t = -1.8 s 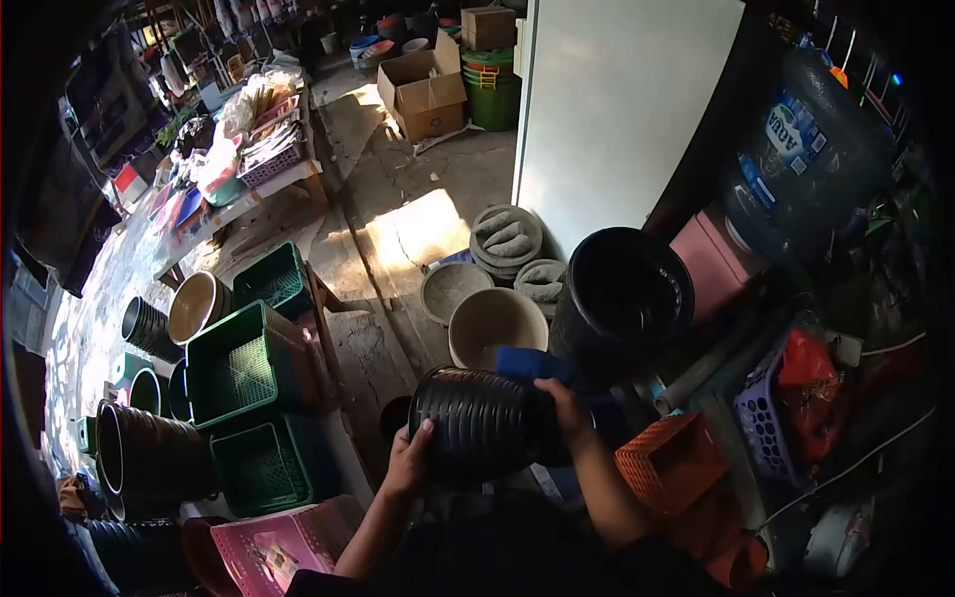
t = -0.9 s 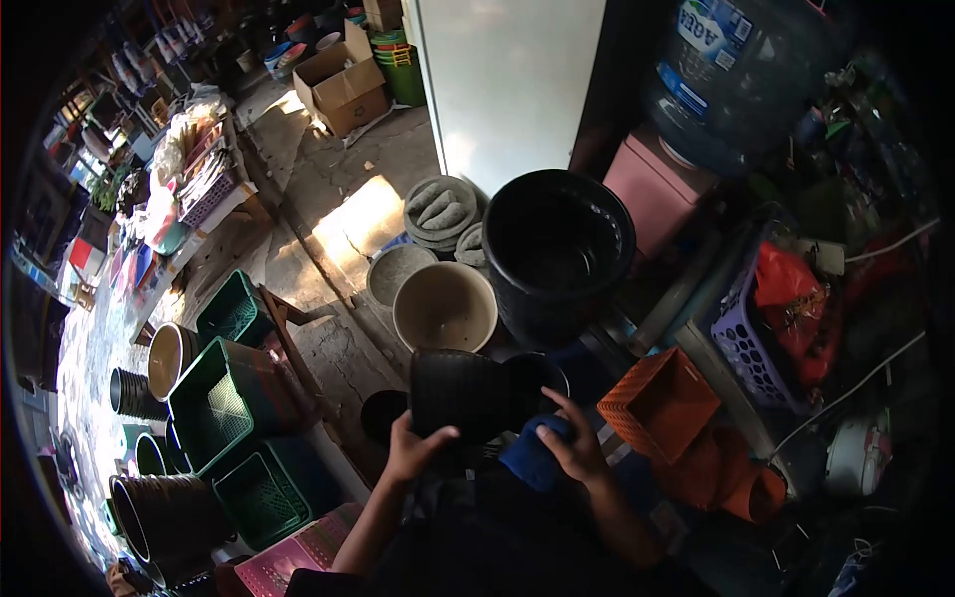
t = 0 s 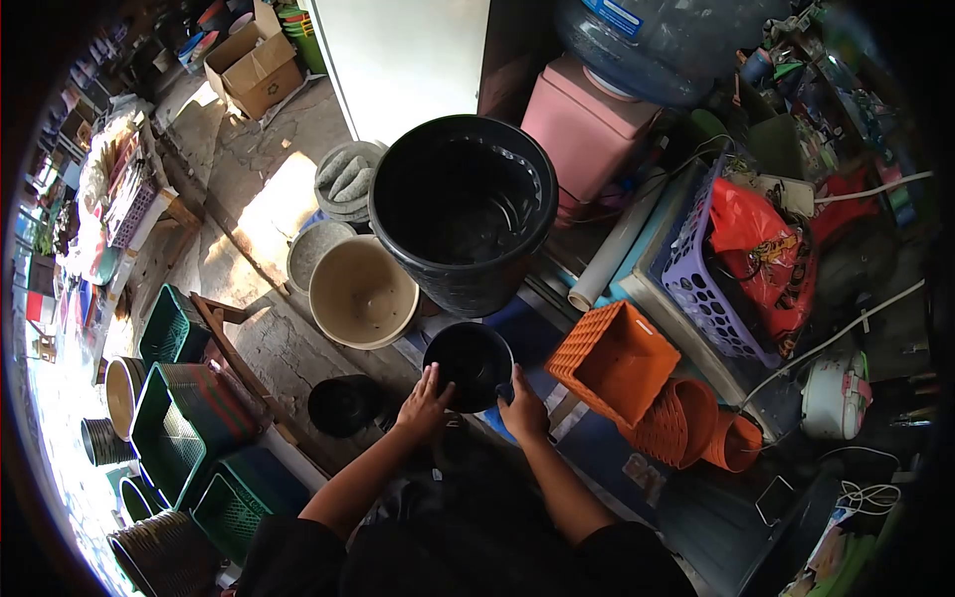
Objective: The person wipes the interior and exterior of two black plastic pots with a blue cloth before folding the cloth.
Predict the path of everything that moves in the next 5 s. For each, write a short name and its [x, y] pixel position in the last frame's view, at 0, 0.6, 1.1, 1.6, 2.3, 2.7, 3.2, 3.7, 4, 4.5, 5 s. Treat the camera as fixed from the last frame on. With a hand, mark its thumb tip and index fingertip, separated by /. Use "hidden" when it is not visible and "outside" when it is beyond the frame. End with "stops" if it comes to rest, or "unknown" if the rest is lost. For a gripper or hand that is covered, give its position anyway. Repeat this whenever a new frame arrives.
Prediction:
blue cloth: [504, 406] [506, 401] [403, 433] [351, 427] [358, 412] [362, 413] [328, 411] [300, 388] [317, 451] hidden hidden
black ribbed plastic pot: [343, 406] [343, 406] [343, 406] [343, 406] [339, 406] [339, 408] [321, 415] [319, 414] [315, 410] [306, 417] [298, 416]
left hand: [446, 412]/[454, 385] [437, 412]/[448, 389] [342, 479]/[337, 475] [326, 458]/[321, 454] [319, 423]/[315, 426] [308, 416]/[312, 423] [300, 432]/[297, 422] [312, 457]/[288, 434] [306, 468]/[258, 443] [293, 480]/[243, 450] [272, 478]/[232, 445]
right hand: [503, 398]/[521, 368] [498, 403]/[522, 370] [416, 445]/[411, 423] [340, 410]/[347, 398] [353, 399]/[359, 383] [355, 401]/[361, 389] [322, 391]/[328, 386] [308, 378]/[306, 374] [322, 462]/[304, 445] [313, 457]/[312, 446] [317, 420]/[322, 409]

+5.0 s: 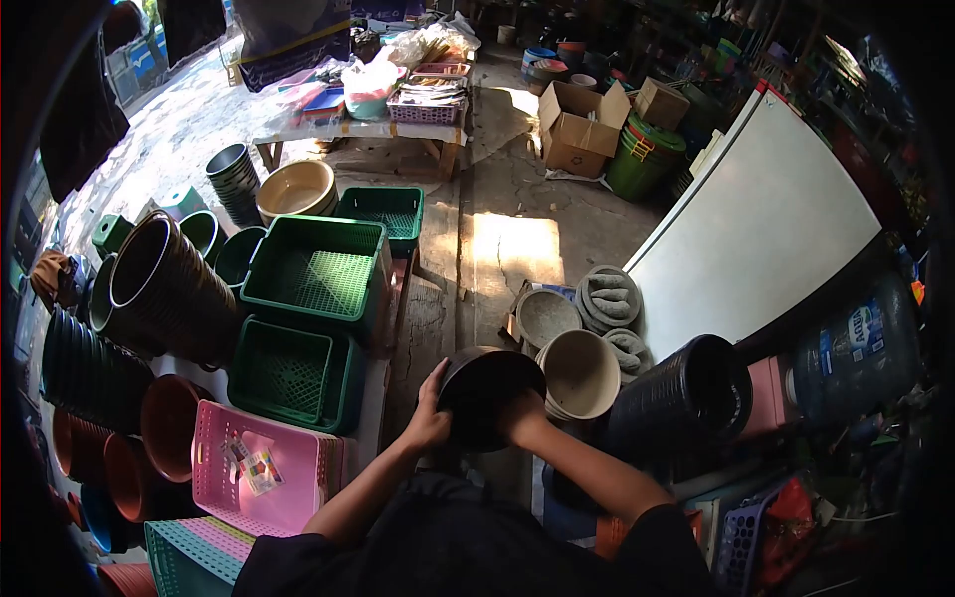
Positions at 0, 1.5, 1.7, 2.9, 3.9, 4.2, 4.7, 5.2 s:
blue cloth: hidden [435, 422] [429, 385] [511, 387] [494, 368] [521, 381] [447, 380] [528, 367]
black ribbed plastic pot: [491, 398] [473, 376] [469, 387] [454, 400] [473, 431] [454, 378] [462, 392] [458, 379]
left hand: [444, 414]/[448, 364] [421, 379]/[413, 336] [408, 378]/[414, 352] [458, 471]/[470, 433] [422, 425]/[417, 445] [381, 359]/[437, 362] [411, 367]/[448, 368] [404, 358]/[441, 363]
right hand: [500, 415]/[505, 412] [438, 430]/[435, 404] [415, 400]/[403, 393] [505, 420]/[527, 376] [502, 392]/[488, 368] [481, 409]/[489, 376] [443, 414]/[436, 359] [505, 374]/[496, 354]

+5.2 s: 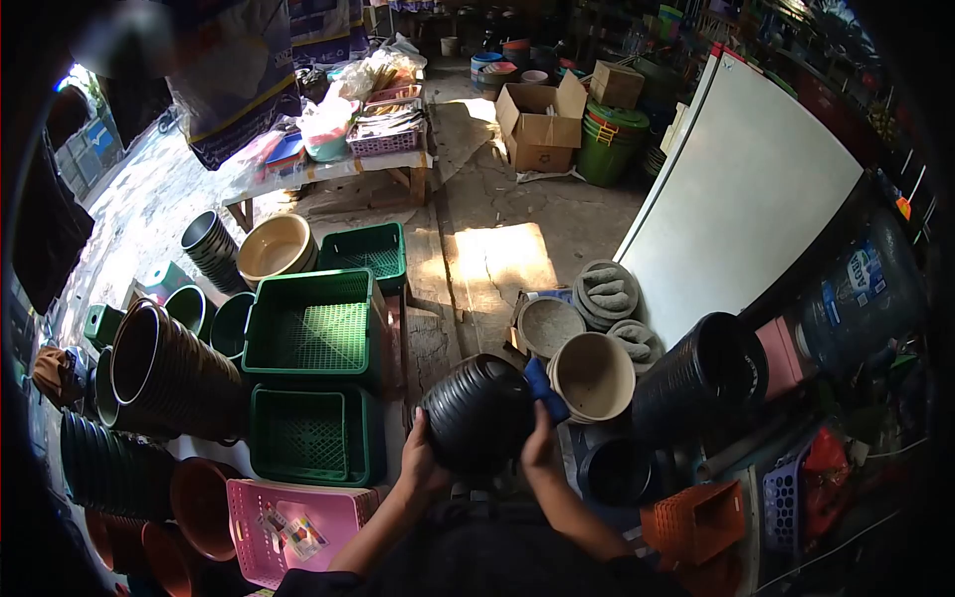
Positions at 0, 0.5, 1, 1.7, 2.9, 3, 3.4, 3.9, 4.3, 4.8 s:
blue cloth: [545, 391] [526, 377] [562, 444] [639, 500] [626, 517] [628, 517] [627, 516] [620, 521] [555, 490] [495, 450]
black ribbed plastic pot: [477, 415] [489, 438] [497, 433] [617, 454] [618, 473] stops
left hand: [421, 409]/[458, 404] [445, 428]/[457, 425] [456, 413]/[481, 415] [598, 499]/[604, 495] [595, 490]/[610, 475] [592, 489]/[613, 458] [588, 487]/[604, 446] [584, 476]/[584, 459] [472, 463]/[462, 475] [442, 440]/[435, 432]
right hand: [524, 403]/[510, 384] [527, 396]/[517, 383] [566, 473]/[558, 443] [629, 513]/[665, 473] [622, 521]/[654, 498] [624, 523]/[655, 498] [622, 523]/[653, 494] [624, 526]/[634, 512] [547, 473]/[553, 475] [488, 436]/[499, 434]

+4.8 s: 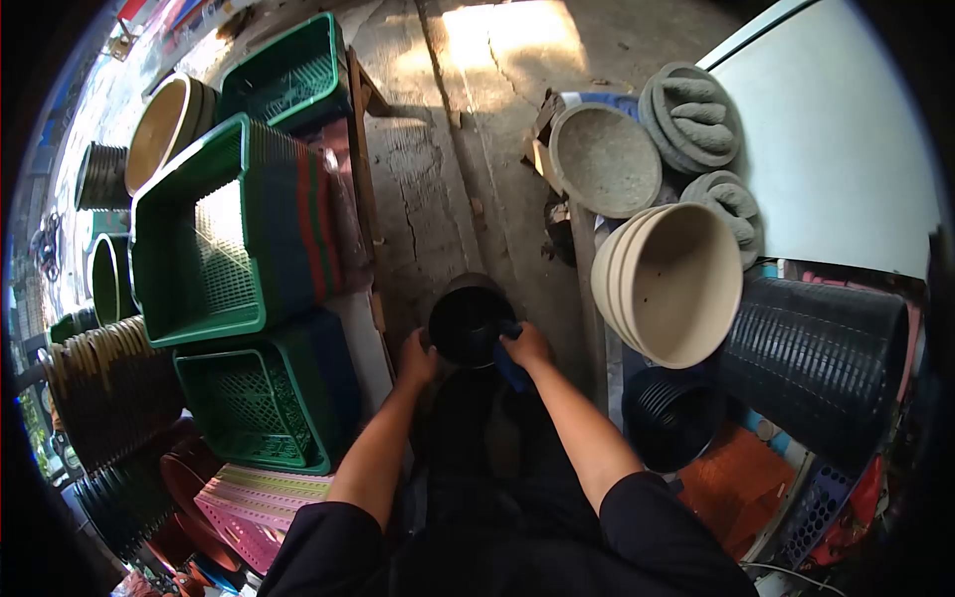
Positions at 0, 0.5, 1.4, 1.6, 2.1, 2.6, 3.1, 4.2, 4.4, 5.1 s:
blue cloth: [512, 358] [509, 341] [586, 496] [619, 546] [651, 559] outside hidden outside outside outside
black ribbed plastic pot: [472, 322] [470, 325] [503, 447] [510, 478] [480, 462] [512, 523] [504, 494] [510, 526] [539, 545] [506, 500]
left hand: [434, 343]/[424, 328] [434, 342]/[425, 335] [446, 507]/[424, 455] [430, 573]/[423, 465] [413, 582]/[434, 505] outside/[372, 547] outside/[348, 565] outside/[347, 547] outside/[376, 543] outside/[429, 516]
right hand: [501, 338]/[518, 327] [509, 324]/[524, 317] [592, 485]/[615, 456] [623, 539]/[639, 508] [687, 547]/[660, 531] outside/[461, 584] [493, 560]/[505, 534] outside outside outside

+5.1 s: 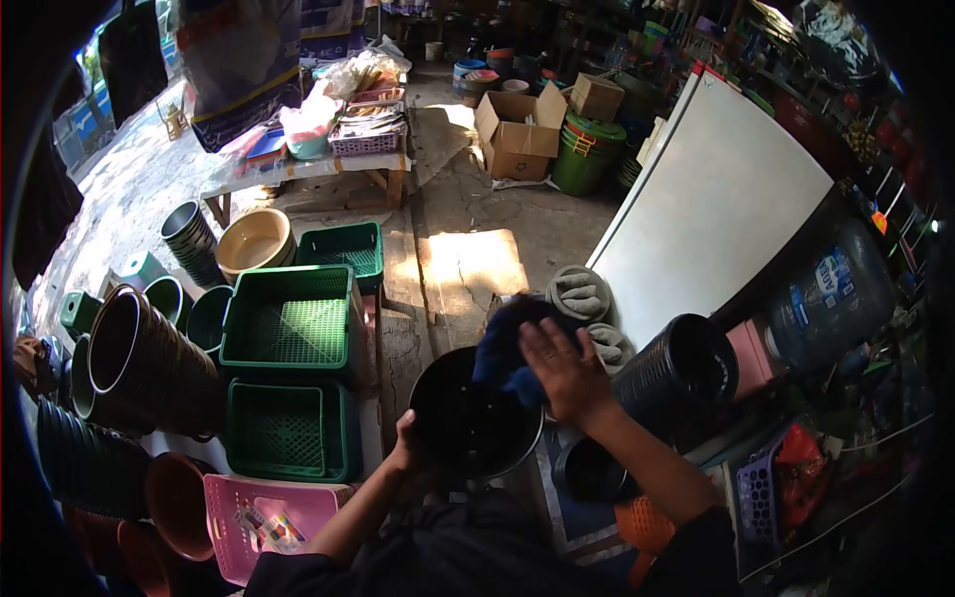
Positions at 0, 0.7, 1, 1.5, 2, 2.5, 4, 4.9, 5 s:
blue cloth: [516, 348] [539, 390] [535, 386] [465, 436] [522, 400] [454, 427] [514, 424] [536, 460] [535, 463]
black ribbed plastic pot: [475, 413] [481, 423] [474, 414] [472, 451] [466, 437] [462, 413] [463, 434] [478, 419] [482, 422]
left hand: [413, 413]/[445, 395] [432, 428]/[412, 398] [461, 478]/[467, 462] [413, 412]/[454, 422] [403, 411]/[432, 414] [388, 401]/[435, 411] [422, 405]/[448, 409] [488, 480]/[499, 465] [489, 483]/[505, 470]
right hand: [545, 378]/[529, 341] [536, 420]/[545, 389] [531, 416]/[539, 386] [462, 503]/[444, 450] [502, 415]/[489, 398] [447, 481]/[444, 425] [511, 461]/[508, 419] [532, 436]/[543, 425] [531, 437]/[540, 434]

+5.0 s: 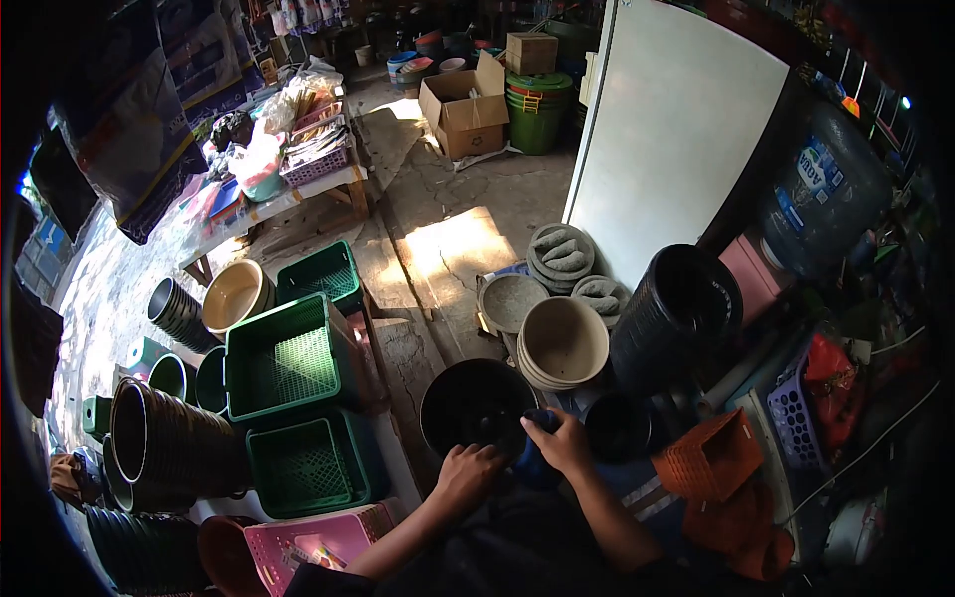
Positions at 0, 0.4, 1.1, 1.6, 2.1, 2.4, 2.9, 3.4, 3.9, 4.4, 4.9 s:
blue cloth: [537, 445] [581, 443] [660, 462] [635, 459] [636, 454] [626, 431] [499, 450] [487, 437] [487, 438] [499, 412] [561, 393]
black ribbed plastic pot: [479, 413] [522, 428] [623, 431] stops
black ribbed plastic pot: hidden [460, 428] [460, 428] [460, 428] [460, 428] [460, 428] [460, 428] [461, 430] [462, 432] [464, 420] [502, 407]
left hand: [496, 475]/[509, 458] [503, 465]/[497, 435] [599, 421]/[609, 386] [591, 420]/[600, 395] [590, 419]/[597, 394] [556, 418]/[554, 401] [443, 440]/[434, 430] [437, 435]/[429, 433] [436, 434]/[430, 434] [436, 414]/[425, 408] [468, 436]/[467, 403]
right hand: [524, 420]/[537, 413] [571, 439]/[575, 441] [651, 460]/[674, 445] [631, 462]/[655, 444] [633, 459]/[654, 442] [623, 428]/[633, 414] [485, 431]/[494, 427] [485, 423]/[493, 419] [483, 425]/[489, 415] [495, 400]/[499, 389] [553, 368]/[553, 360]

